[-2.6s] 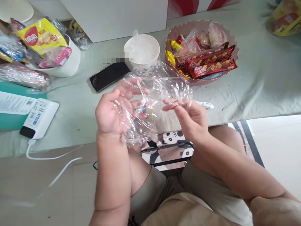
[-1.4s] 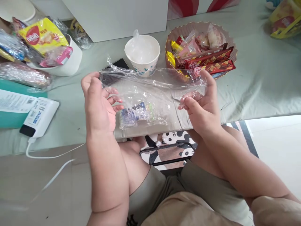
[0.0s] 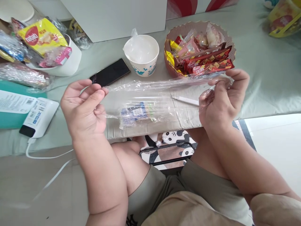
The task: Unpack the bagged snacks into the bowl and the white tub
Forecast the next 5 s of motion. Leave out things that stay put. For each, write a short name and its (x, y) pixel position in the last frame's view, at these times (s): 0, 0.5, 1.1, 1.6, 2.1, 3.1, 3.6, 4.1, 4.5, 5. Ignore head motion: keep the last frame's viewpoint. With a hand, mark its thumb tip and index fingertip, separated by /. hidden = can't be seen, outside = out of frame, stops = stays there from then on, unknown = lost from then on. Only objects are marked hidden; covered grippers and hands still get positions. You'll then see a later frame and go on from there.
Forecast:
clear plastic wrap sheet: (161, 99) (174, 119) (173, 128) (161, 123) (162, 143) (152, 117) (160, 120) (147, 120) (172, 107) (166, 102)
left hand: (105, 92)/(85, 82) (118, 94)/(123, 87) (135, 103)/(128, 102) (115, 93)/(101, 90) (159, 114)/(151, 107) (144, 93)/(132, 99) (141, 92)/(131, 95) (137, 99)/(129, 106) (109, 132)/(144, 100) (78, 80)/(129, 83)
right hand: (217, 81)/(224, 76) (207, 104)/(205, 78) (211, 96)/(210, 72) (211, 90)/(211, 76) (160, 123)/(160, 112) unknown

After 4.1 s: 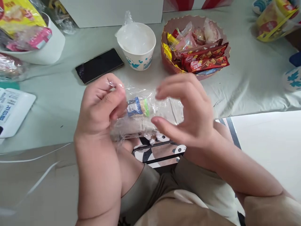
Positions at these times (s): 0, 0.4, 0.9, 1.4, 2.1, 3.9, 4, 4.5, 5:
clear plastic wrap sheet: (143, 114) (169, 102) (162, 97) (167, 79) (165, 93) (163, 70) (164, 64) (175, 65) (168, 70)
left hand: (133, 89)/(122, 98) (97, 126)/(140, 93) (53, 56)/(123, 73) (132, 109)/(138, 83) (117, 66)/(117, 83) (116, 81)/(84, 71) (113, 80)/(97, 80) (129, 93)/(117, 86) (115, 81)/(106, 82)
right hand: (154, 122)/(150, 96) (204, 80)/(199, 91) (209, 73)/(203, 85) (220, 68)/(209, 80) (215, 71)/(208, 81) (221, 76)/(217, 86) (221, 76)/(217, 86) stops

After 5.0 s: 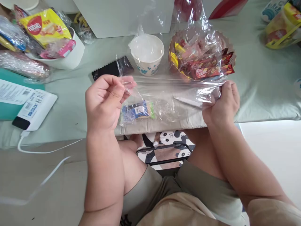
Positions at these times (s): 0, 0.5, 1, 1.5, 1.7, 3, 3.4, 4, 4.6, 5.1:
clear plastic wrap sheet: (175, 77) (173, 72) (172, 88) (173, 103) (169, 106) (178, 103) (178, 96) (173, 93) (184, 103) (181, 103)
left hand: (130, 86)/(122, 86) (118, 80)/(113, 86) (126, 80)/(117, 83) (101, 77)/(104, 76) (131, 99)/(118, 74) (123, 84)/(108, 74) (141, 90)/(130, 80) (116, 79)/(110, 79) (119, 63)/(104, 75) (146, 85)/(138, 92)
right hand: (227, 80)/(222, 90) (227, 82)/(223, 89) (225, 81)/(220, 90) (219, 79)/(216, 87) (217, 80)/(215, 87) (222, 99)/(245, 90) (213, 94)/(238, 70) (231, 87)/(228, 88) (262, 83)/(264, 79) (229, 80)/(229, 84)

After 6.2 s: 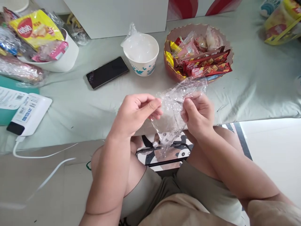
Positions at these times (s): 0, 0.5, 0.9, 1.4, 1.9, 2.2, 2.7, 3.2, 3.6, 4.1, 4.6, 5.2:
clear plastic wrap sheet: (173, 113) (172, 115) (169, 115) (169, 114) (170, 114) (169, 114) (169, 115) (171, 115) (170, 115) (170, 115) (169, 114) (166, 114)
left hand: (169, 101)/(160, 108) (168, 112)/(165, 107) (164, 109)/(159, 109) (156, 105)/(156, 106) (156, 105)/(153, 108) (157, 103)/(153, 108) (163, 101)/(152, 105) (154, 108)/(146, 101) (153, 120)/(151, 111) (155, 118)/(150, 109) (151, 106)/(151, 107) (145, 100)/(145, 104)
right hand: (184, 99)/(183, 102) (179, 107)/(178, 109) (175, 108)/(173, 111) (179, 103)/(178, 107) (179, 104)/(176, 107) (179, 103)/(176, 107) (181, 102)/(178, 106) (185, 100)/(183, 105) (184, 99)/(183, 105) (183, 100)/(183, 106) (182, 99)/(182, 105) (181, 101)/(180, 106)

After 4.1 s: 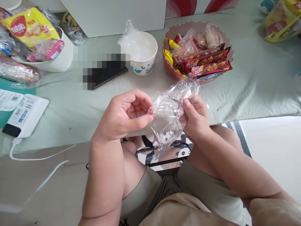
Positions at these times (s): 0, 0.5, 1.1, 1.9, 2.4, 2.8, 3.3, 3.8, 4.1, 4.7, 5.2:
clear plastic wrap sheet: (170, 114) (169, 114) (166, 114) (163, 115) (166, 115) (166, 114) (162, 115) stops
left hand: (155, 118)/(150, 109) (150, 106)/(151, 107) (144, 100)/(145, 104) (144, 100)/(145, 107) (148, 111)/(147, 107) (148, 106)/(148, 105) (143, 97)/(143, 101) (147, 101)/(148, 106) (138, 91)/(138, 97) (132, 90)/(134, 97) (150, 101)/(148, 108)
right hand: (183, 99)/(183, 105) (183, 98)/(182, 104) (181, 101)/(180, 106) (178, 104)/(176, 108) (181, 103)/(179, 107) (180, 103)/(179, 107) (176, 105)/(175, 109) (175, 106)/(174, 109) (176, 105)/(174, 110) (174, 107)/(172, 112) (172, 111)/(170, 113)

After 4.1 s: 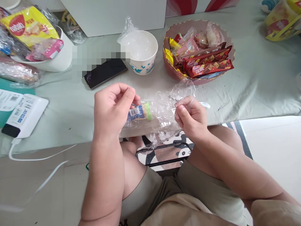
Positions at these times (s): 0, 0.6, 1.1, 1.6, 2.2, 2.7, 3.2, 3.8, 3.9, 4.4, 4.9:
left hand: (138, 90)/(139, 97) (132, 90)/(134, 97) (151, 101)/(149, 108) (157, 111)/(151, 110) (136, 91)/(133, 100) (144, 109)/(144, 108) (142, 105)/(142, 109) (139, 98)/(136, 100) (144, 105)/(142, 103) (140, 97)/(141, 104) (149, 102)/(149, 101)
right hand: (177, 105)/(175, 109) (175, 107)/(173, 111) (173, 110)/(171, 113) (173, 110)/(172, 114) (182, 102)/(179, 107) (182, 103)/(179, 107) (180, 104)/(177, 108) (179, 105)/(177, 110) (178, 105)/(177, 110) (174, 108)/(172, 111) (174, 109)/(172, 113)

